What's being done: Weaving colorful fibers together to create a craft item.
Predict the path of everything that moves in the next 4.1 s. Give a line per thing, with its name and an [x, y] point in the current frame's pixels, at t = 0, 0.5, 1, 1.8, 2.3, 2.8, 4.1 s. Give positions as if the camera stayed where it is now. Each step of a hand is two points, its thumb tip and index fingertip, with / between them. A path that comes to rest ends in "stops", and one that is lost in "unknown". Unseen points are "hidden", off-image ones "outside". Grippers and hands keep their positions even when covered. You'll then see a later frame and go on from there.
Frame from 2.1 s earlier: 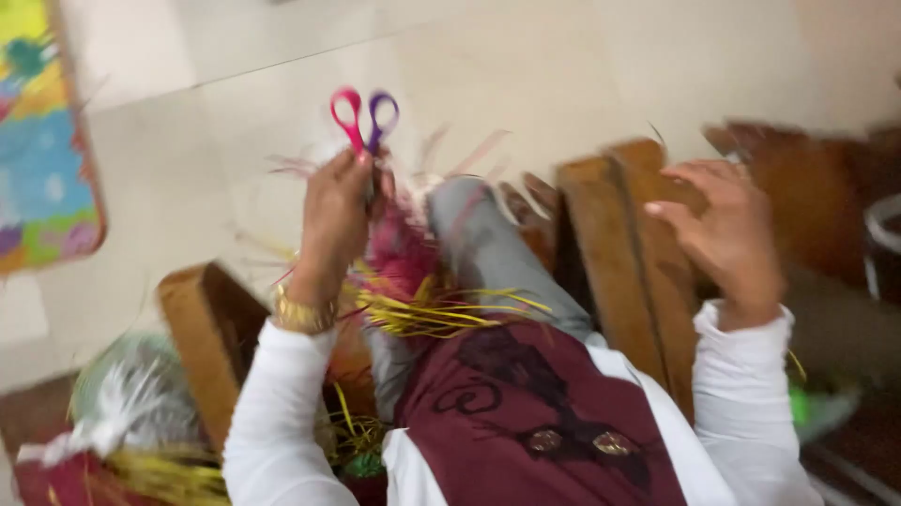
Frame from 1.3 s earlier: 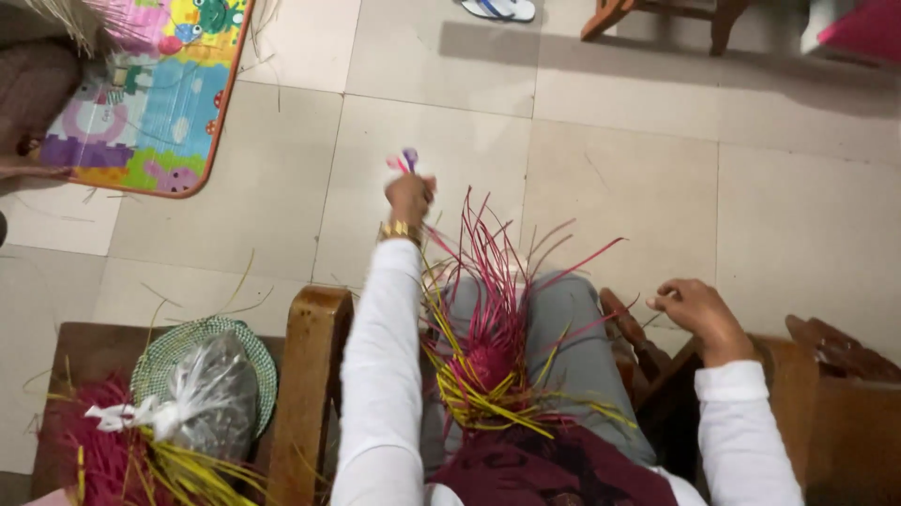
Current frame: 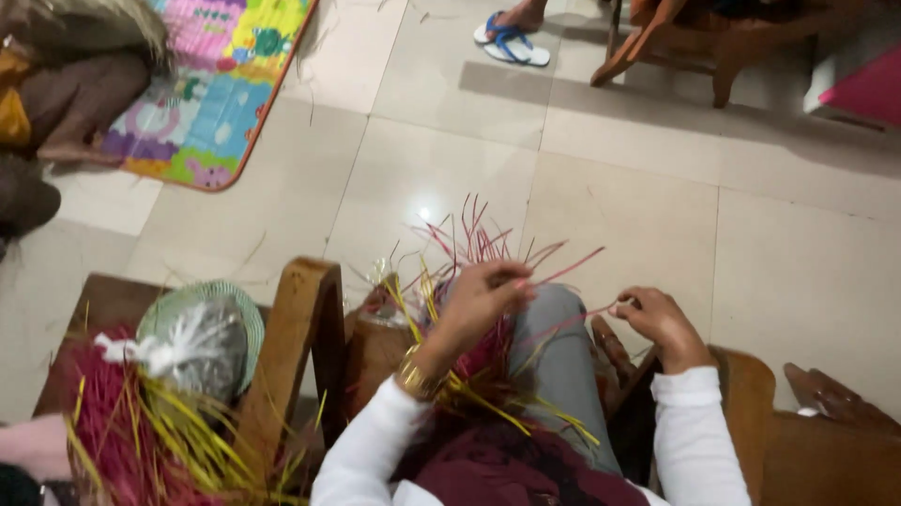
pink and yellow woven craft piece: [481, 354] [481, 354] [460, 363] [459, 373] [449, 360] [470, 375] [468, 378]
left hand: [526, 283]/[532, 269] [410, 378]/[412, 375] [435, 341]/[434, 354] [453, 359]/[447, 361] [424, 348]/[417, 357] [454, 369]/[443, 375] [123, 473]/[118, 466]
right hand: [613, 309]/[614, 300] [579, 301]/[587, 292] [453, 380]/[461, 360] [439, 412]/[453, 394] [470, 402]/[483, 383] [455, 418]/[460, 407] [445, 423]/[459, 413]

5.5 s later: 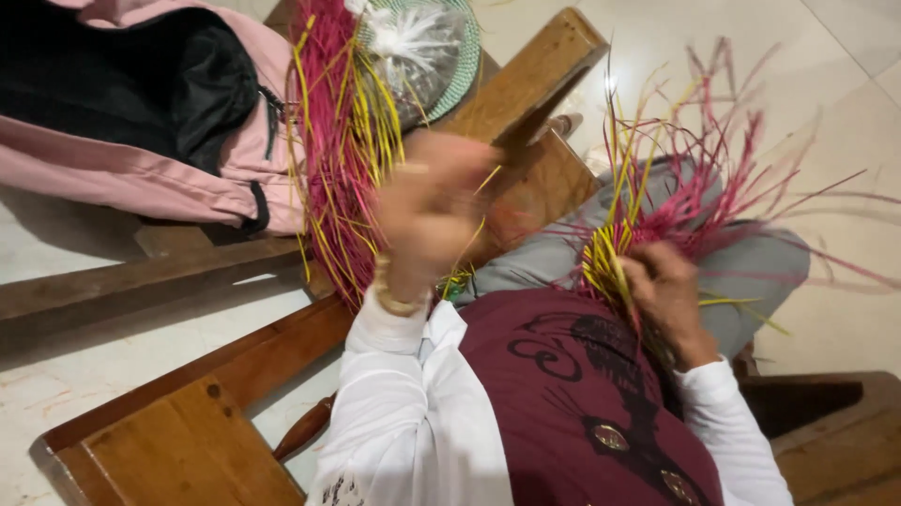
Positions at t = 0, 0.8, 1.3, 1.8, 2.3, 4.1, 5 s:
single yellow fiber strand: [486, 183] [692, 252] [695, 245] [721, 282] [648, 251] [726, 243] [701, 240]
left hand: [451, 160]/[453, 157] [643, 258]/[648, 263] [662, 255]/[678, 261] [635, 305]/[636, 313] [630, 262]/[631, 263] [548, 251]/[566, 264] [651, 255]/[666, 263]
right hand: [619, 258]/[625, 254] [750, 221]/[745, 239] [674, 248]/[672, 246] [863, 231]/[868, 232] [737, 232]/[766, 220] unknown

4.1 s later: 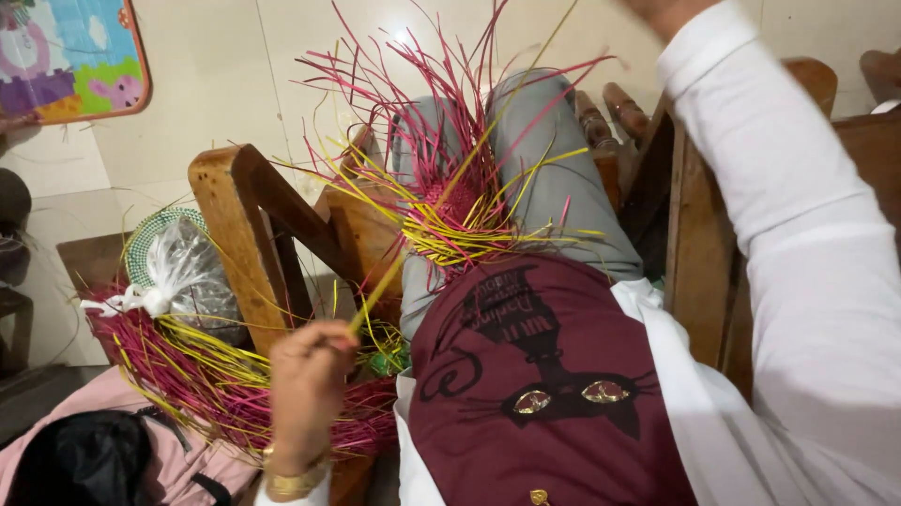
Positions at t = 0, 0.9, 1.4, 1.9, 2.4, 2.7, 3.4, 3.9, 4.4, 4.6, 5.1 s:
pink and yellow woven craft piece: [453, 205] [453, 205] [453, 205] [453, 205] [453, 205] [453, 205] [453, 205] [453, 205] [441, 220] stops
single yellow fiber strand: [453, 183] [396, 244] [348, 223] [154, 139] [414, 160] [412, 206] [334, 213] [331, 225] [360, 195] [368, 192] [373, 194]
left hand: [350, 344]/[366, 341] [392, 281]/[407, 274] [280, 354]/[290, 344] [252, 309]/[225, 305] [406, 197]/[406, 185] [384, 208]/[390, 198] [398, 249]/[411, 243] [385, 276]/[392, 279] [403, 218]/[398, 217] [413, 209]/[410, 208] [417, 215]/[421, 215]

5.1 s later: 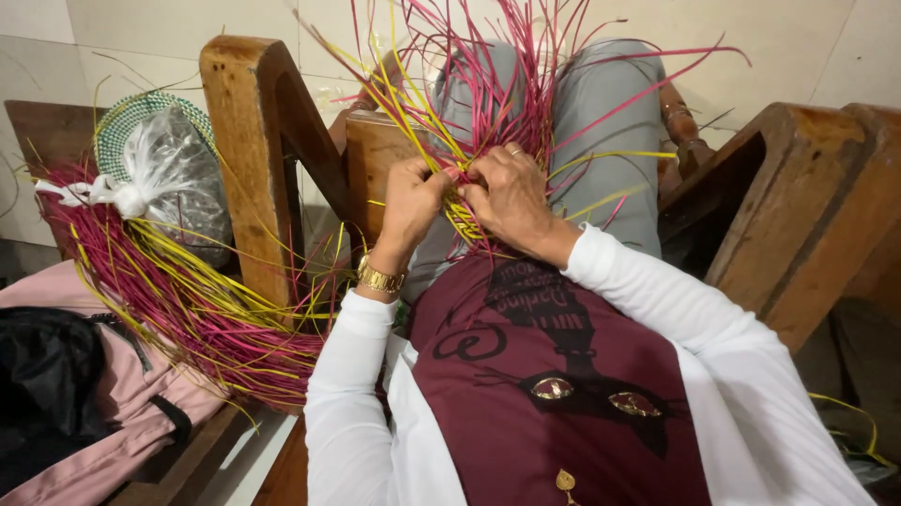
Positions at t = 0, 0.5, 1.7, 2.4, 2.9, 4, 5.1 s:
left hand: [454, 173]/[459, 174] [447, 182]/[446, 187] [437, 167]/[445, 173] [437, 166]/[437, 172] [439, 169]/[447, 177] [438, 152]/[415, 147] [443, 161]/[442, 173]
right hand: [466, 190]/[474, 181] [440, 175]/[439, 159] [444, 201]/[437, 193] [436, 206]/[435, 204] [478, 160]/[476, 162] [463, 176]/[460, 169] [469, 180]/[464, 174]

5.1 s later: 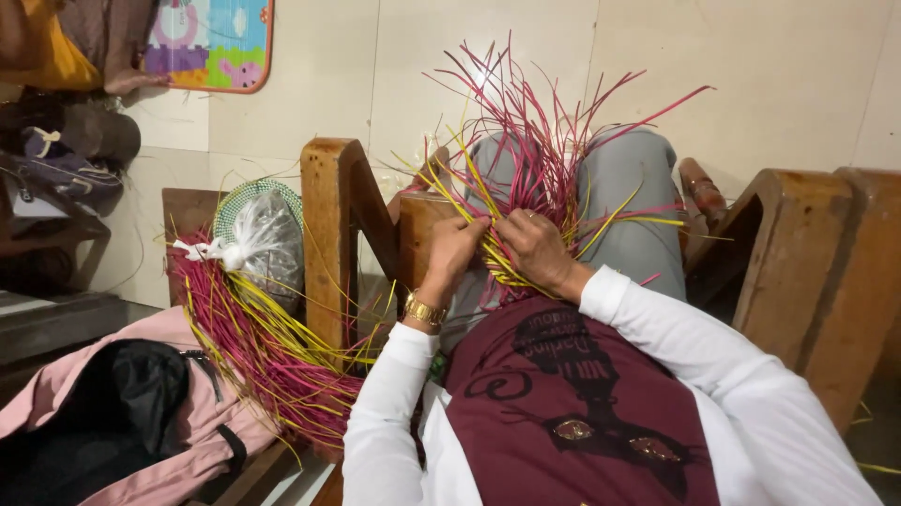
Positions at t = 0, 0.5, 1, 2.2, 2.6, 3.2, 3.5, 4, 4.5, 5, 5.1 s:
left hand: [481, 221]/[480, 232] [490, 220]/[493, 225] [490, 227]/[492, 229] [488, 224]/[493, 230] [493, 221]/[498, 226] [493, 223]/[497, 228] [488, 222]/[492, 230] [495, 226]/[496, 227] [474, 206]/[469, 209] [483, 230]/[487, 232] [485, 227]/[490, 233]
right hand: [502, 235]/[498, 230] [497, 228]/[497, 224] [499, 230]/[496, 225] [502, 235]/[503, 234] [506, 220]/[505, 226] [500, 224]/[501, 220] [512, 234]/[506, 231] [503, 243]/[503, 241] [500, 255]/[502, 245] [494, 240]/[495, 223] [498, 235]/[495, 220]

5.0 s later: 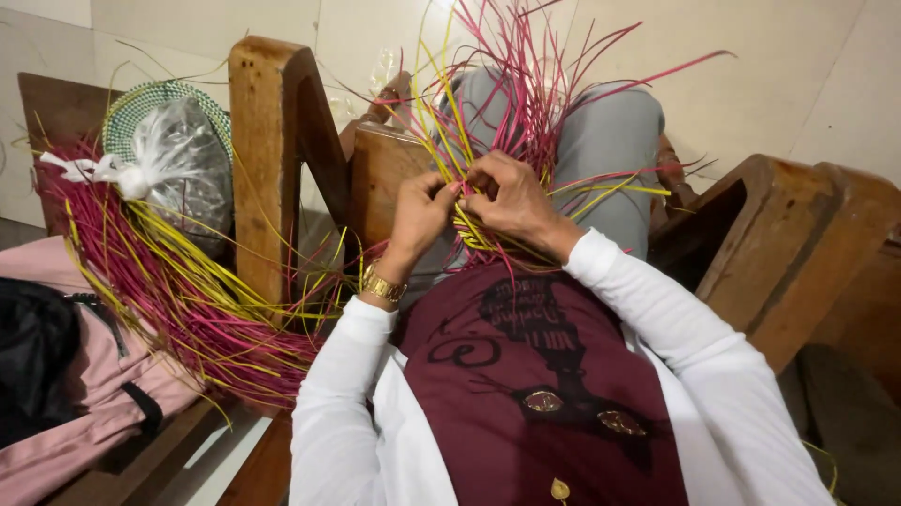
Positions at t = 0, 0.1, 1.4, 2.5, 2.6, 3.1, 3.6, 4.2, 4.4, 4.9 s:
right hand: [468, 196]/[471, 178] [473, 192]/[472, 174] [482, 188]/[478, 177] [464, 190]/[454, 176] [463, 191]/[443, 180] [457, 203]/[443, 202] [449, 188]/[445, 185] [457, 183]/[461, 177] [460, 195]/[456, 199] [454, 196]/[461, 193]

